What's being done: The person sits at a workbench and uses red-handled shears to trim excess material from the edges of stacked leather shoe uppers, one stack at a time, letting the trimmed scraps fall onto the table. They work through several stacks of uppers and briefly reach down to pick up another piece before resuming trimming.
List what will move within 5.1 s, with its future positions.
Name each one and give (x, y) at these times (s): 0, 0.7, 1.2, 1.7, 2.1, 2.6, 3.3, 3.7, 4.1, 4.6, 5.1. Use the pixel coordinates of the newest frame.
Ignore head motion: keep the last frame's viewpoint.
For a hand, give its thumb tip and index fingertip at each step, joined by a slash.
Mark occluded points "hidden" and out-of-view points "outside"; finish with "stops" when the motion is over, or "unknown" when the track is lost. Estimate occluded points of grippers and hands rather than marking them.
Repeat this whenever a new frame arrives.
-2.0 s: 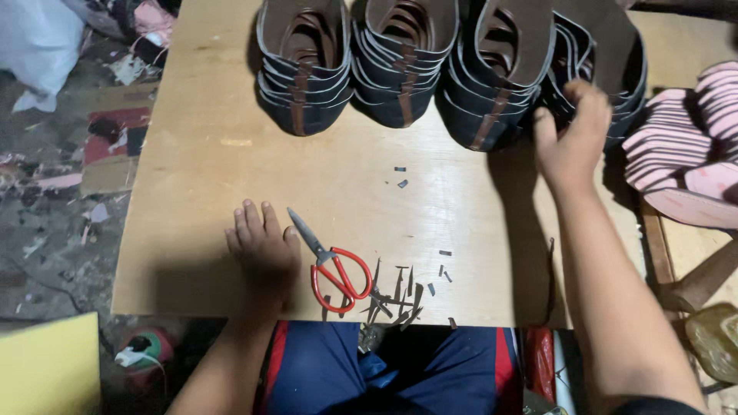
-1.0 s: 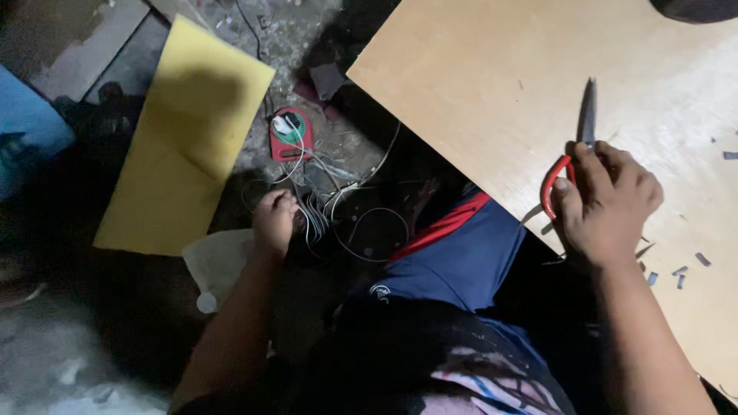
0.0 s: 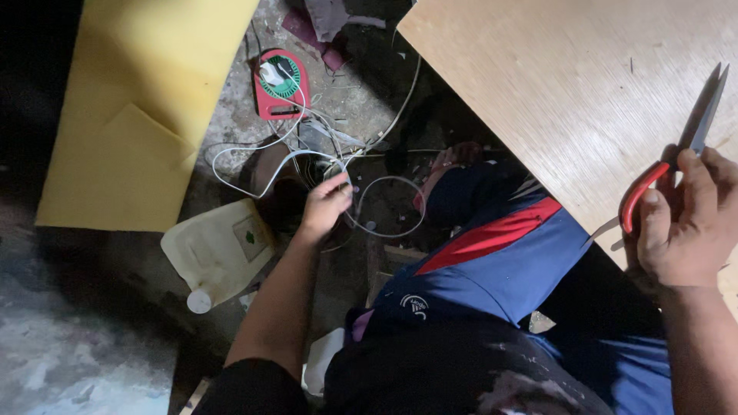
red-handled shears: (680, 159) (680, 159) (680, 159) (680, 159) (702, 202) outside (666, 336) (662, 332) outside outside outside
stack of brown-lined leather shoe uppers: (288, 188) (294, 191) (296, 184) (282, 210) (443, 85) outside (707, 163) (643, 150) outside stops
single black leather shoe upper: hidden hidden hidden hidden hidden (737, 118) (726, 117) (680, 93) outside (699, 303) outside
thin white cable: (288, 156) (303, 139) stops
left hand: (353, 180)/(350, 165) (325, 211)/(318, 197) (331, 214)/(324, 209) (278, 179)/(280, 189) (445, 188)/(425, 154) (642, 235)/(676, 212) (674, 202)/(656, 182) (714, 158)/(693, 111) outside (670, 279)/(694, 274) (718, 399)/(736, 378)
right hand: (649, 193)/(687, 163) (660, 208)/(701, 175) (654, 205)/(702, 167) (636, 199)/(679, 170) (644, 215)/(670, 202) outside (581, 313)/(585, 304) (576, 310)/(582, 301) (626, 334)/(630, 312) (688, 404)/(687, 364) outside

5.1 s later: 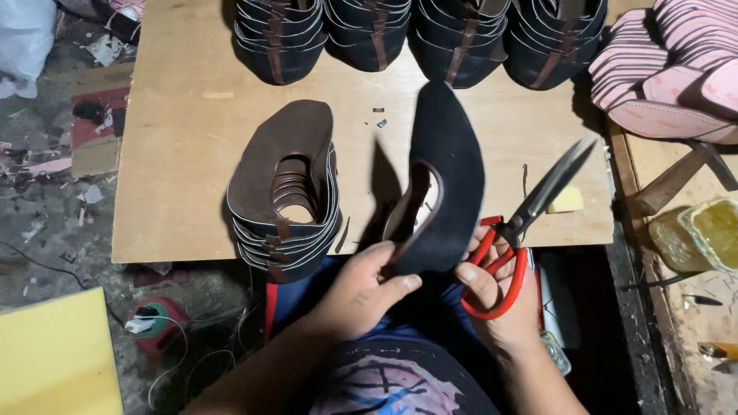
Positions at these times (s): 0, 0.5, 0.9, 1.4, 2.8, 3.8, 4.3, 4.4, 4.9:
red-handled shears: (513, 231) (494, 254) (452, 279) (436, 302) (431, 302) (480, 246) (438, 298) stops
single black leather shoe upper: (438, 184) (405, 236) (369, 227) (365, 230) (367, 217) (384, 211) (351, 201) stops
left hand: (417, 281)/(425, 258) (410, 285)/(425, 250) (391, 259)/(391, 211) (390, 252)/(390, 212) (379, 247)/(380, 201) (411, 251)/(410, 215) (369, 221)/(365, 188) stops
right hand: (463, 268)/(472, 227) (446, 295)/(465, 258) (457, 321)/(441, 290) (441, 333)/(422, 312) (434, 331)/(420, 318) (445, 282)/(448, 250) (440, 338)/(435, 316) (441, 335)/(434, 315) (443, 329)/(433, 315)

